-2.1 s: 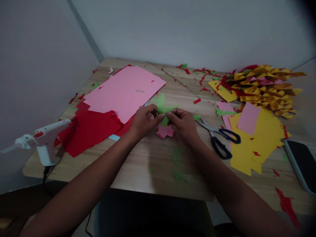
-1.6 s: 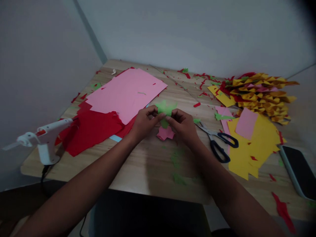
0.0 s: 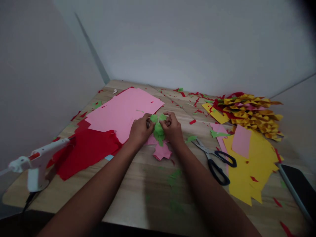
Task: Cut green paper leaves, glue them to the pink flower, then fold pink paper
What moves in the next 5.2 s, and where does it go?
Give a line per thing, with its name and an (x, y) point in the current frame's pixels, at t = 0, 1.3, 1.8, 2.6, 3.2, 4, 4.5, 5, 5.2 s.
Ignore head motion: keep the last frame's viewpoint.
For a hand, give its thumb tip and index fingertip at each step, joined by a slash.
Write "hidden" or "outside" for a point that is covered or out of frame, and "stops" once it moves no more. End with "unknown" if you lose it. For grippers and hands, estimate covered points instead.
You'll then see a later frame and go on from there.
white hot glue gun: (39, 160) (53, 164) (83, 157) (192, 153) (185, 153) (171, 155) stops
green paper leaves: (158, 118) (153, 123) stops
pink paper flower: (161, 149) (161, 149) (161, 149) (161, 149) (160, 161) (157, 164) stops
left hand: (154, 124)/(153, 119) (35, 170)/(36, 164) (80, 177)/(78, 169) (131, 163)/(132, 160) (154, 150)/(155, 140) (153, 155)/(153, 141) stops
right hand: (161, 121)/(164, 115) (203, 191)/(196, 184) (138, 202)/(135, 199) (177, 160)/(172, 159) (177, 159)/(176, 167) (165, 160)/(166, 165) (165, 160)/(166, 166) (165, 159)/(167, 163) (166, 160)/(168, 166)

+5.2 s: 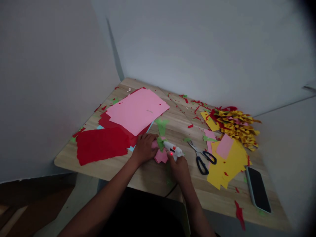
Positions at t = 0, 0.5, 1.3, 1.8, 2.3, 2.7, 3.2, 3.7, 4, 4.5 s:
white hot glue gun: (173, 149) (185, 154) (65, 133) (79, 129) stops
green paper leaves: (161, 124) (161, 124) (161, 124) (161, 124) (162, 125) (167, 133) (170, 126) (167, 130) stops
left hand: (157, 147)/(158, 138) (155, 145)/(157, 139) (71, 144)/(72, 144) (83, 139)/(81, 138) (50, 161)/(44, 167) (162, 135)/(160, 138) (171, 129)/(165, 123) (165, 133)/(166, 121) (166, 134)/(166, 123) (164, 136)/(167, 126)
right hand: (168, 152)/(168, 156) (178, 157)/(173, 155) (111, 198)/(105, 188) (153, 167)/(149, 165) (166, 122)/(167, 123) (171, 125)/(173, 127) (168, 132)/(169, 132) (167, 133)/(170, 136) (167, 133)/(170, 135) (166, 135)/(170, 137)

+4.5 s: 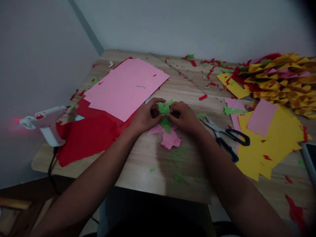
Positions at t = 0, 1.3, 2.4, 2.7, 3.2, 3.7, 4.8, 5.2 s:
left hand: (163, 115)/(165, 102) (157, 111)/(159, 107) (159, 119)/(166, 110) (160, 119)/(167, 110) (161, 119)/(163, 116) (160, 120)/(168, 118) (158, 129)/(155, 118) (160, 136)/(161, 127)
right hand: (166, 115)/(172, 116) (174, 107)/(169, 106) (179, 111)/(170, 113) (176, 112)/(165, 113) (178, 113)/(168, 115) (179, 108)/(171, 107) (181, 127)/(176, 123) (165, 140)/(166, 122)

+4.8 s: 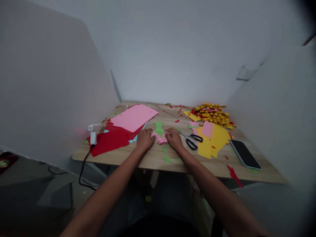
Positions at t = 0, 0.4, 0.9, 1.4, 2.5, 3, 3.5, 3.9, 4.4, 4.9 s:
green paper leaves: (159, 126) (159, 126) (159, 126) (159, 126) (158, 128) (171, 129) (169, 128) (169, 130) (162, 129) (161, 127)
left hand: (154, 136)/(153, 131) (155, 137)/(156, 134) (155, 137)/(155, 133) (155, 137)/(153, 132) (162, 143)/(158, 138) (159, 142)/(158, 136) (160, 142)/(157, 138) (160, 141)/(158, 137) (161, 142)/(158, 139) (159, 140)/(157, 135)
right hand: (166, 132)/(164, 132) (158, 140)/(158, 132) (163, 134)/(164, 130) (163, 134)/(164, 131) (165, 140)/(167, 137) (163, 142)/(165, 139) (161, 143)/(164, 140) (160, 144)/(164, 141) (162, 142)/(164, 138) (164, 140)/(166, 136)

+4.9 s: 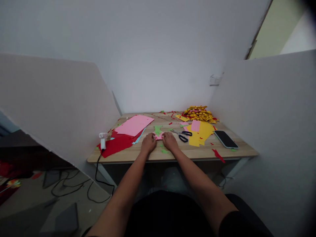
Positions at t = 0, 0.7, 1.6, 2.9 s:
left hand: (156, 138)/(155, 136) (156, 140)/(154, 138) (153, 157)/(148, 169) (164, 177)/(162, 174)

